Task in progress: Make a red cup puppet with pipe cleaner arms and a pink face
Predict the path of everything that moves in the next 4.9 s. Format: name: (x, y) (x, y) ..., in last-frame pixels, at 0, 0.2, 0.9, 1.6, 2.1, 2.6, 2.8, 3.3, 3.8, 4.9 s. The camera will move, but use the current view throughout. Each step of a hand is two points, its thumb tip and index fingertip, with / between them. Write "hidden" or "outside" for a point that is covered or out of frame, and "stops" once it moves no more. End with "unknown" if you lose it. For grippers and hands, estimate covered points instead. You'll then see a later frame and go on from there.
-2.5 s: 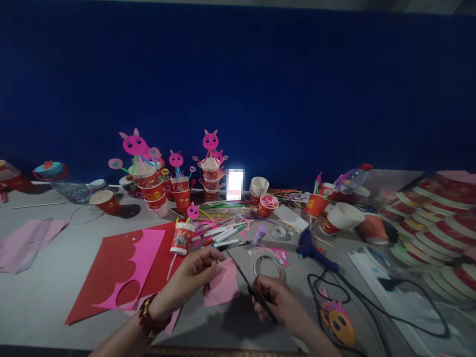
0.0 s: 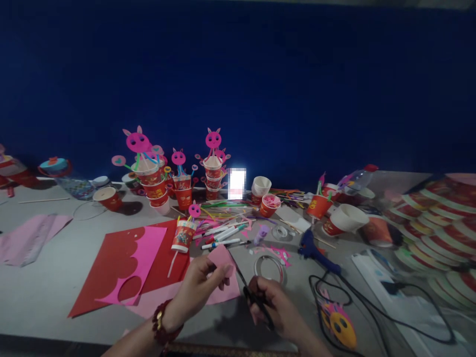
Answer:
left hand: (231, 263)/(227, 282) (229, 263)/(226, 277) (224, 259)/(219, 273) (230, 264)/(225, 275) (230, 265)/(223, 275) (226, 261)/(219, 270) (226, 259)/(219, 269) (228, 262)/(221, 272) (227, 261)/(219, 271) (224, 256)/(218, 265)

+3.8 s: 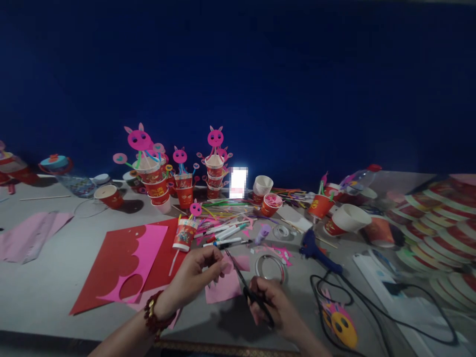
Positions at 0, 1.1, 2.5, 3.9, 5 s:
black-handled scissors: (246, 287) (248, 290) (249, 293) (255, 278) (257, 263)
left hand: (229, 260)/(221, 271) (226, 256)/(220, 264) (232, 264)/(222, 273) (231, 259)/(221, 268) (227, 264)/(231, 263)
right hand: (249, 302)/(256, 304) (245, 302)/(258, 306) (250, 313)/(260, 307) (250, 298)/(257, 288) unknown

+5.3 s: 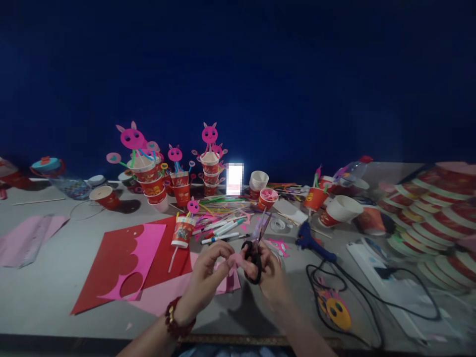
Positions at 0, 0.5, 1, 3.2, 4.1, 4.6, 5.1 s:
black-handled scissors: (254, 250) (250, 280) (249, 282) (252, 259) (249, 260) (247, 261) (245, 276)
small pink paper cutout: (234, 260) (230, 263) (229, 265) (233, 265) (232, 269) (232, 274) (228, 257)
left hand: (232, 257)/(229, 266) (230, 257)/(223, 269) (229, 261)/(222, 269) (235, 260)/(229, 269) (232, 263)/(227, 271) (236, 273)/(231, 279) (230, 254)/(226, 261)
right hand: (237, 263)/(250, 258) (248, 300)/(256, 294) (248, 303)/(259, 295) (237, 266)/(241, 259) (234, 272)/(240, 260) (231, 275)/(242, 264) (239, 291)/(243, 285)

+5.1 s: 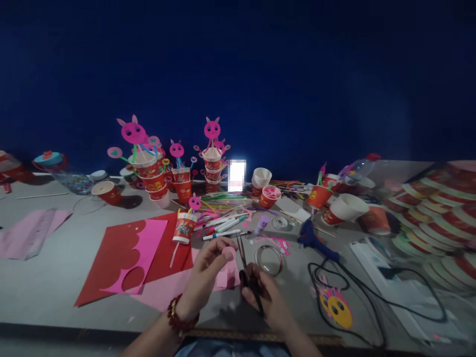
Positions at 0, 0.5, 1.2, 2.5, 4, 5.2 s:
black-handled scissors: (246, 273) (243, 278) (242, 276) (242, 276) (273, 283) (265, 283)
small pink paper cutout: (229, 254) (230, 251) (230, 250) (229, 248) hidden (233, 267)
left hand: (231, 251)/(228, 258) (232, 247)/(231, 255) (232, 245)/(231, 252) (231, 245)/(229, 253) (210, 274)/(214, 278) (232, 286)/(236, 276)
right hand: (240, 288)/(244, 282) (236, 296)/(242, 287) (235, 292)/(243, 287) (236, 288)/(242, 287) (277, 294)/(281, 290) (253, 278)/(245, 274)

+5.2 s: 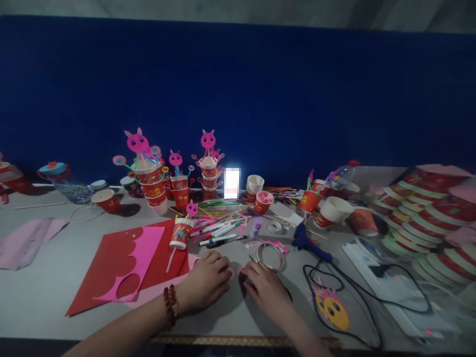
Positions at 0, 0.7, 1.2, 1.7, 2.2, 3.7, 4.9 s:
black-handled scissors: (260, 283) (267, 279) (277, 290) stops
white marker with teal end: (226, 229) (229, 228) (225, 238) (251, 261) (260, 274) (252, 264) (248, 266)
left hand: (228, 289)/(232, 279) (227, 232)/(225, 224) (222, 242)/(220, 252) (230, 266)/(231, 265) (244, 284)/(244, 294) (223, 289)/(230, 286) (221, 292)/(229, 287)
right hand: (249, 282)/(241, 278) (259, 269)/(254, 271) (239, 261)/(229, 242) (244, 257)/(242, 262) (245, 267)/(245, 279) (240, 267)/(242, 267) (235, 266)/(238, 270)

